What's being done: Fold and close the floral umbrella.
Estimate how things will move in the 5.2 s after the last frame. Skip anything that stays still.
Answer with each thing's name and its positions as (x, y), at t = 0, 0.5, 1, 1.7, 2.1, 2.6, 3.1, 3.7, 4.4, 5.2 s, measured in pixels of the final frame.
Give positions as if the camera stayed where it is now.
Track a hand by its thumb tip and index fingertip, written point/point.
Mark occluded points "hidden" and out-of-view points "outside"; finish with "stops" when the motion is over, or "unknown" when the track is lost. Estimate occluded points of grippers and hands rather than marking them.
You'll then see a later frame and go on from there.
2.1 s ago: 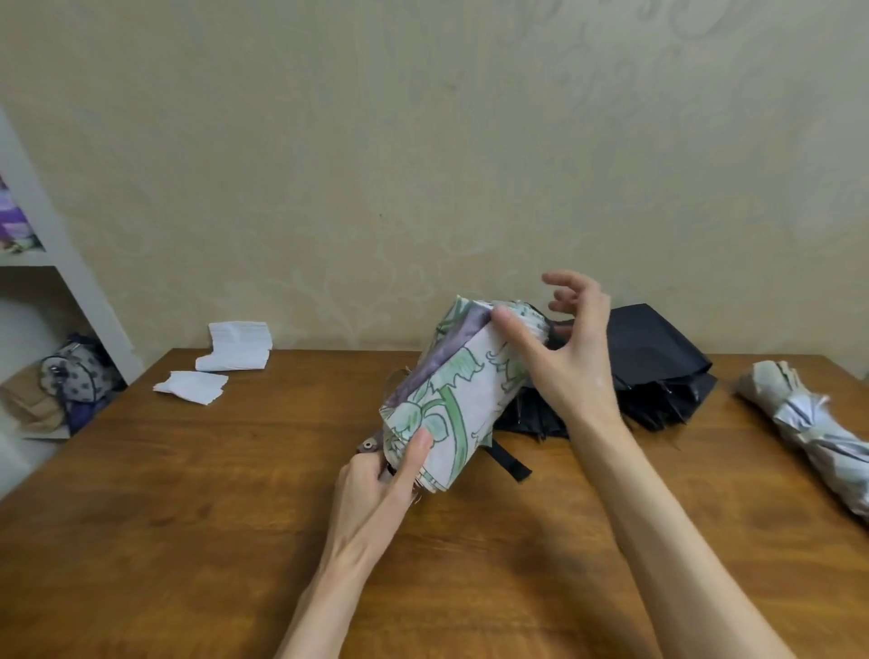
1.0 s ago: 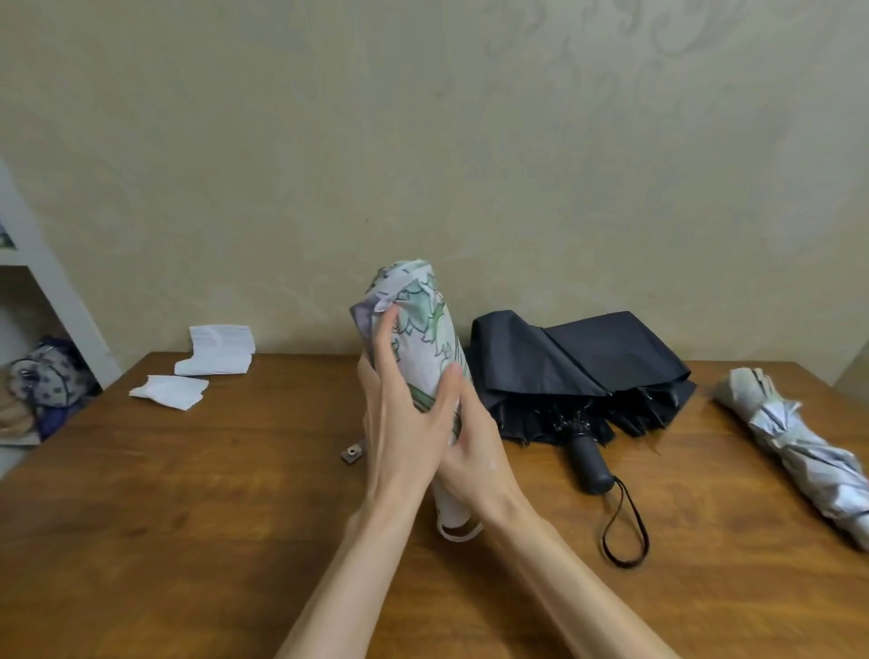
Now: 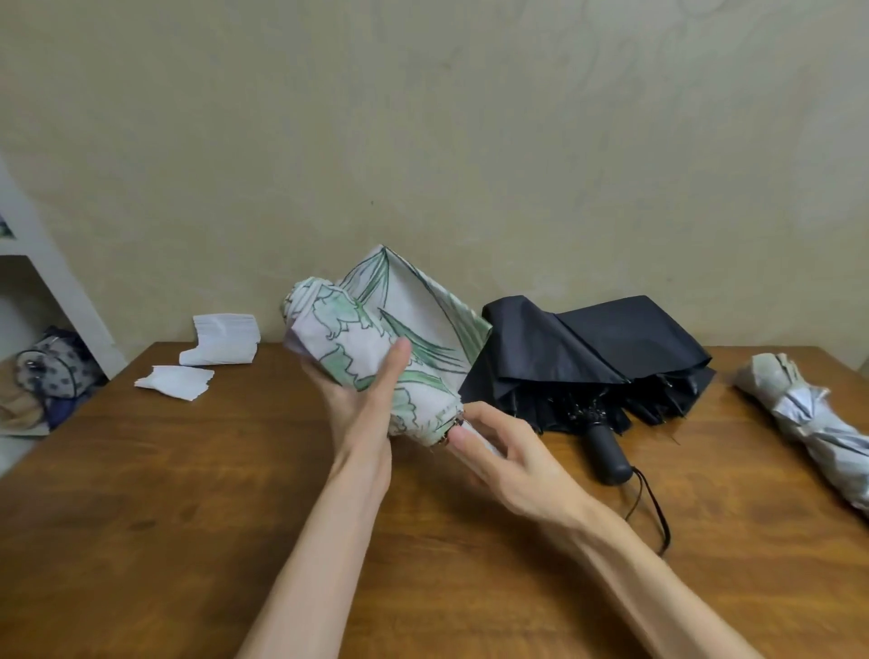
floral folding umbrella: (391, 374) (367, 385) (360, 399) (381, 408) (392, 409) (397, 404) (396, 405) (400, 405) (377, 389) (389, 384)
left hand: (410, 344)/(317, 329) (366, 354)/(315, 356) (360, 363)/(353, 362) (380, 373)/(386, 370) (381, 371)/(399, 373) (404, 376)/(416, 368) (398, 375)/(406, 364) (408, 378)/(410, 370) (420, 381)/(378, 366) (435, 388)/(386, 356)
right hand: (455, 425)/(445, 427) (442, 429)/(446, 414) (429, 450)/(440, 416) (458, 432)/(461, 428) (461, 441)/(476, 417) (476, 430)/(492, 439) (487, 419)/(505, 460) (493, 397)/(484, 427) (467, 414)/(459, 416) (425, 452)/(453, 366)

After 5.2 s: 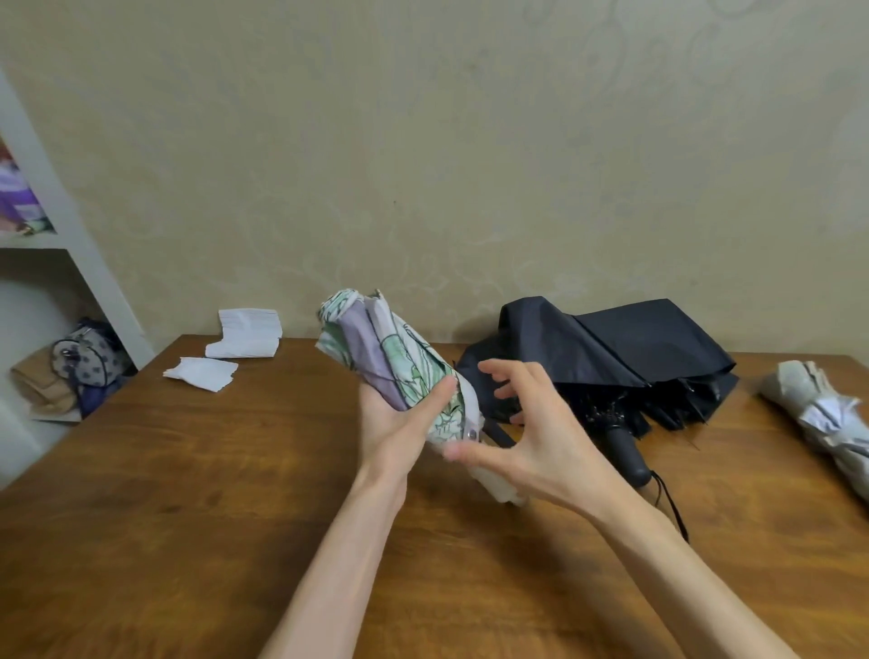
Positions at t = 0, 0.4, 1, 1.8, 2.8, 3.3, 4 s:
floral folding umbrella: (410, 380) (484, 404) (492, 402) (434, 392) (465, 399) (477, 386) (456, 395)
left hand: (455, 385)/(407, 352) (512, 444)/(500, 348) (512, 398)/(501, 382) (442, 386)/(444, 382) (488, 401)/(490, 407) (482, 400)/(472, 353) (489, 415)/(479, 415)
right hand: (445, 448)/(473, 364) (479, 373)/(472, 394) (489, 354)/(482, 382) (525, 375)/(536, 411) (513, 355)/(500, 384) (507, 366)/(505, 382) (510, 376)/(502, 394)

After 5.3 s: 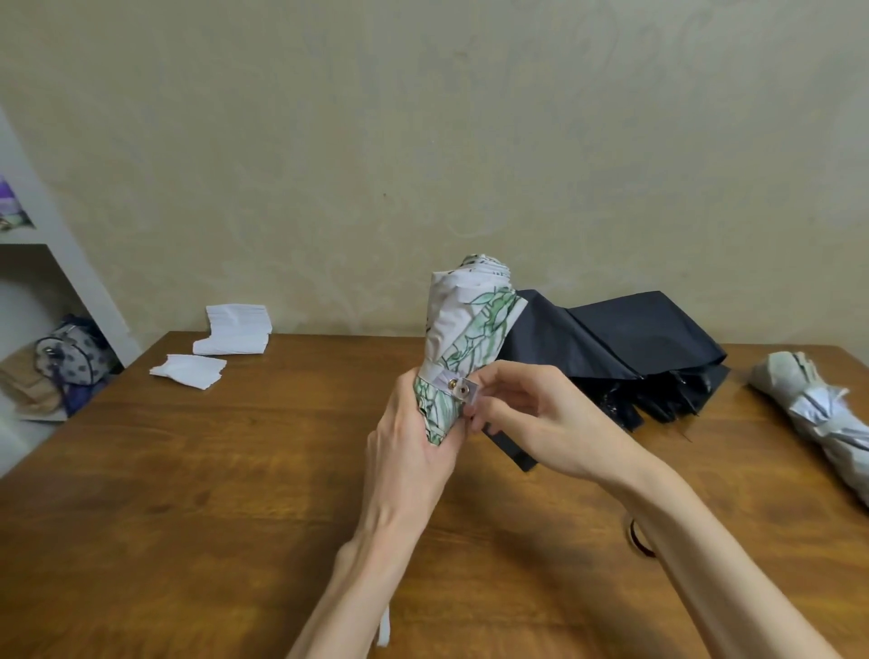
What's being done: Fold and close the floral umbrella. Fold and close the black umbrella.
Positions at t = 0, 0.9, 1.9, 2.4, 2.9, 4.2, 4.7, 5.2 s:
floral folding umbrella: (455, 367) (454, 365) (452, 367) (460, 370) (469, 377) (790, 456) stops
black folding umbrella: (600, 359) (600, 359) (600, 359) (600, 359) (600, 359) (587, 372) (473, 339) (414, 333)
left hand: (470, 410)/(429, 370) (462, 407)/(426, 371) (471, 408)/(430, 375) (487, 411)/(446, 381) (497, 423)/(461, 392) (550, 456)/(557, 429) (482, 383)/(495, 397) (425, 392)/(408, 378)
right hand: (482, 400)/(469, 408) (465, 388)/(469, 386) (456, 383)/(488, 361) (461, 380)/(463, 364) (464, 377)/(469, 366) (588, 426)/(621, 434) (483, 421)/(496, 425) (471, 409)/(483, 434)

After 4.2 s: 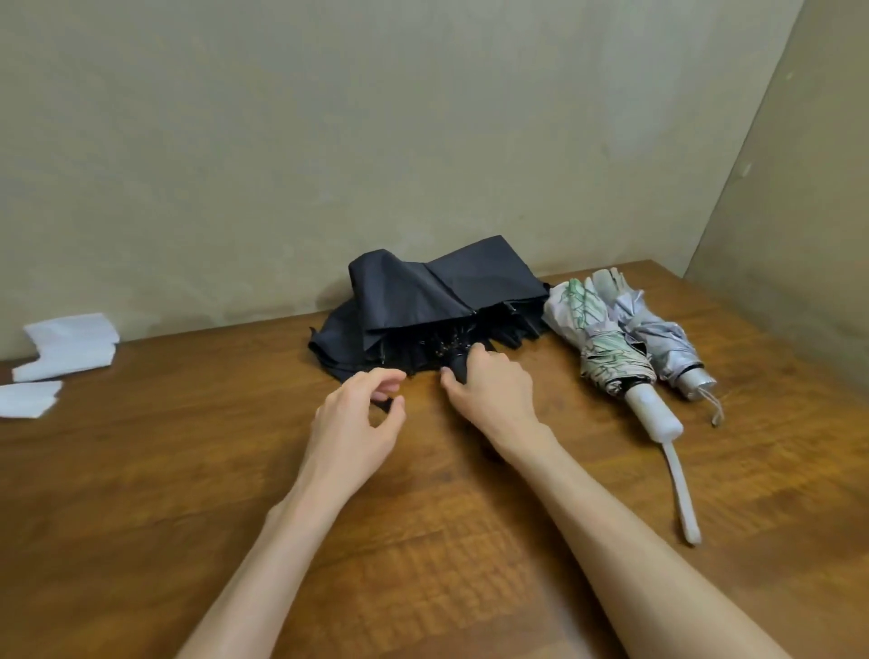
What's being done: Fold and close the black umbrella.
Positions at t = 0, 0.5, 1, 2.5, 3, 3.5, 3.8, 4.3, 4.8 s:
black folding umbrella: (434, 315) (305, 302) (237, 306) (263, 314) (254, 317) (262, 313) (303, 315) (280, 313) (257, 311)
left hand: (399, 396)/(405, 371) (316, 342)/(341, 354) (265, 363)/(253, 354) (281, 378)/(286, 374) (273, 374)/(283, 386) (313, 401)/(267, 359) (326, 399)/(291, 355) (265, 371)/(243, 366) (305, 391)/(281, 371)
right hand: (439, 363)/(471, 364) (319, 377)/(338, 379) (287, 366)/(310, 387) (355, 283)/(369, 265) (361, 248)/(361, 251) (242, 329)/(273, 311) (318, 349)/(319, 341) (302, 379)/(307, 336) (279, 305)/(322, 273)

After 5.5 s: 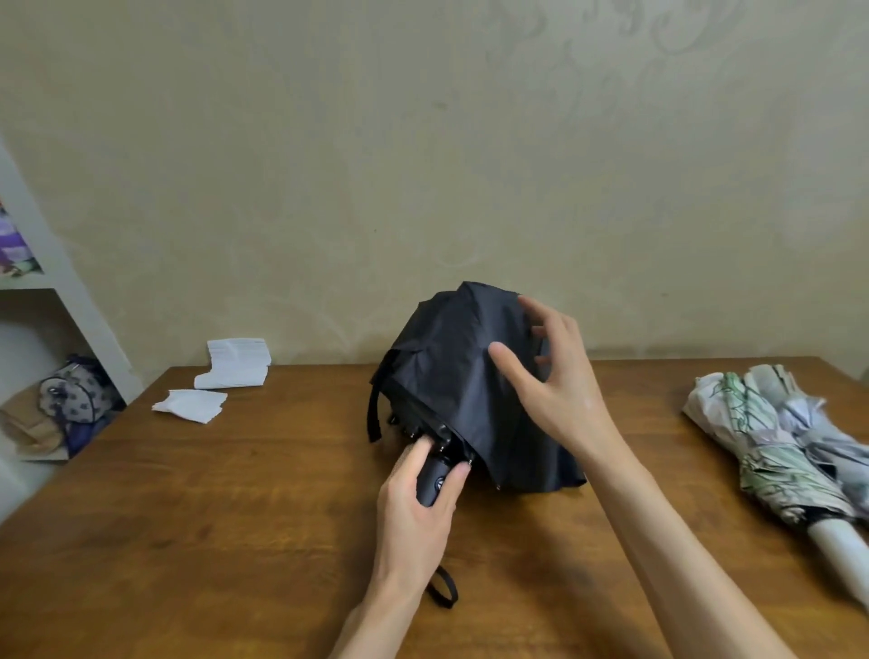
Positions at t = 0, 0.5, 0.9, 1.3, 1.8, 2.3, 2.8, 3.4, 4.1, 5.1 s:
black folding umbrella: (468, 387) (477, 382) (464, 375) (460, 366) (455, 364) (438, 361) (418, 373) (432, 376) (442, 379) (451, 382)
left hand: (463, 465)/(454, 437) (454, 459)/(452, 444) (427, 441)/(423, 417) (424, 436)/(401, 406) (480, 462)/(442, 414) (447, 429)/(462, 463) (392, 424)/(415, 475) (401, 423)/(414, 481) (408, 431)/(412, 487) (426, 435)/(414, 492)
right hand: (494, 346)/(518, 298) (525, 324)/(542, 324) (575, 368)/(584, 355) (537, 348)/(548, 323) (436, 389)/(490, 346) (413, 396)/(483, 314) (482, 353)/(489, 322) (518, 345)/(527, 330) (515, 356)/(517, 350) (525, 356)/(533, 354)

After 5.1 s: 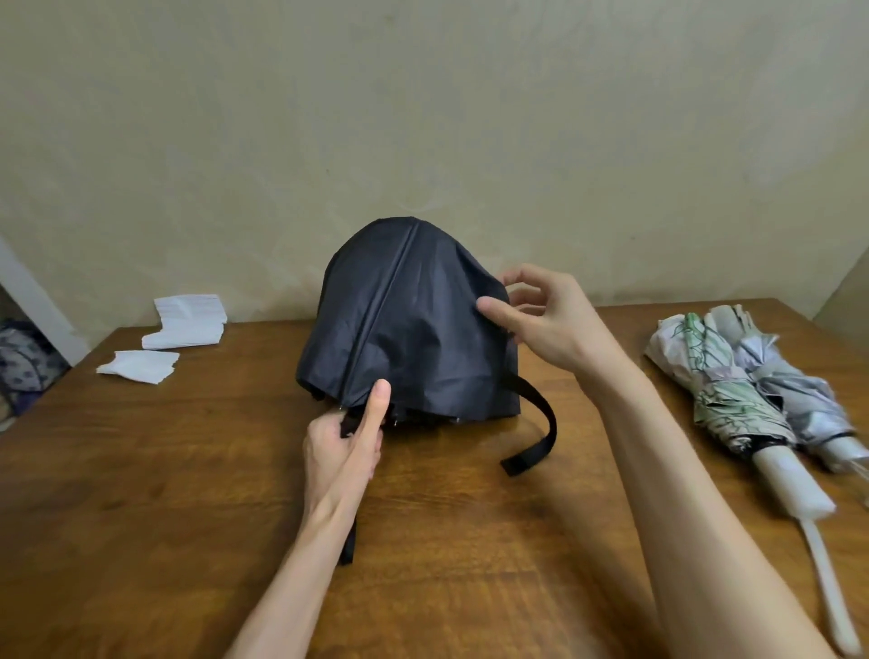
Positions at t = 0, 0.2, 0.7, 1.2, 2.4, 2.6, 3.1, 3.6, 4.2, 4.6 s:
black folding umbrella: (407, 329) (405, 329) (408, 326) (404, 320) (418, 352) (420, 350) (420, 341) (435, 351) (437, 358) (413, 333)
left hand: (380, 383)/(375, 442) (381, 385)/(376, 439) (394, 394)/(370, 436) (392, 397)/(379, 432) (434, 404)/(423, 443) (429, 407)/(417, 445) (411, 393)/(420, 432) (435, 414)/(423, 445) (405, 394)/(420, 427) (375, 385)/(395, 427)
right hand: (484, 300)/(493, 298) (490, 289)/(506, 290) (519, 281)/(527, 259) (499, 278)/(508, 288) (419, 258)/(407, 233) (395, 271)/(401, 241) (377, 193)/(400, 216) (389, 212)/(408, 223) (390, 265)/(400, 256) (467, 282)/(488, 235)

